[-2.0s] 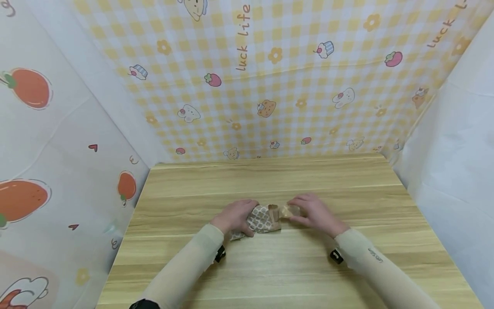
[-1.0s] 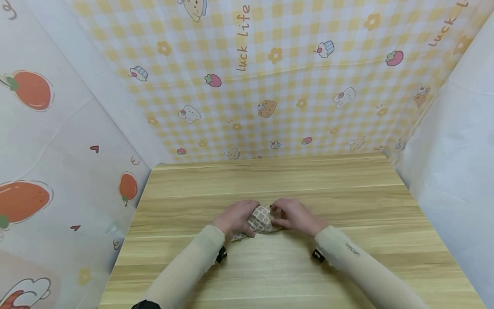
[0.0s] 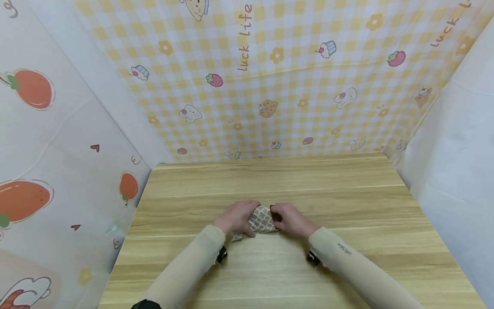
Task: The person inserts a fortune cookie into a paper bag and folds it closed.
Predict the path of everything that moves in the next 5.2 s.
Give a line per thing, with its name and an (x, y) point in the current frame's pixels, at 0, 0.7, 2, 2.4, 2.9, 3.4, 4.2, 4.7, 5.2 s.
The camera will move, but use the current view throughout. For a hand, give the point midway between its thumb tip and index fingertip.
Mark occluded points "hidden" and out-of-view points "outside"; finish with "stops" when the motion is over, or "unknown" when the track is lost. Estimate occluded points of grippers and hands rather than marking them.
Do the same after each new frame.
patterned brown paper bag: (257, 221) (257, 220) (256, 220) (257, 221) (257, 219) (260, 207) (270, 201) (274, 205) (273, 207)
left hand: (255, 223) (256, 223) (256, 223) (256, 223) (257, 219) (257, 206) (269, 199) stops
right hand: (270, 223) (266, 227) (265, 228) (265, 227) (265, 218) (282, 186) (271, 191) (276, 195) (273, 195)

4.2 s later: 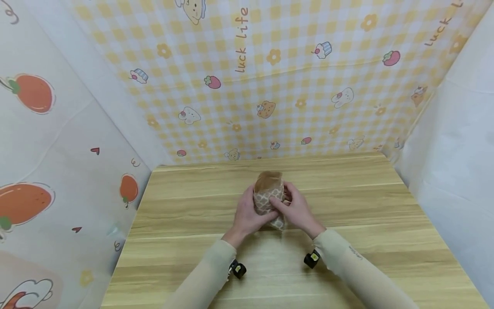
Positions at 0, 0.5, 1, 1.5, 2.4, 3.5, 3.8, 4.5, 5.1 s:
patterned brown paper bag: (269, 201) (273, 205) (272, 207) (272, 210) (274, 215) (275, 216) (275, 217) (275, 216) (276, 221)
left hand: (268, 199) (267, 200) (266, 197) (263, 203) (259, 201) (260, 198) (259, 198) stops
right hand: (270, 191) (275, 195) (272, 195) (273, 195) (280, 199) (278, 199) (277, 197) (278, 191) (281, 194)

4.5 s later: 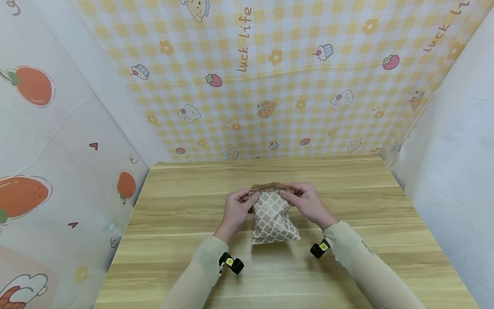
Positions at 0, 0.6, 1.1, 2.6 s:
patterned brown paper bag: (273, 215) (274, 221) (274, 222) (266, 223)
right hand: (277, 191) (280, 193) (279, 195) (277, 201)

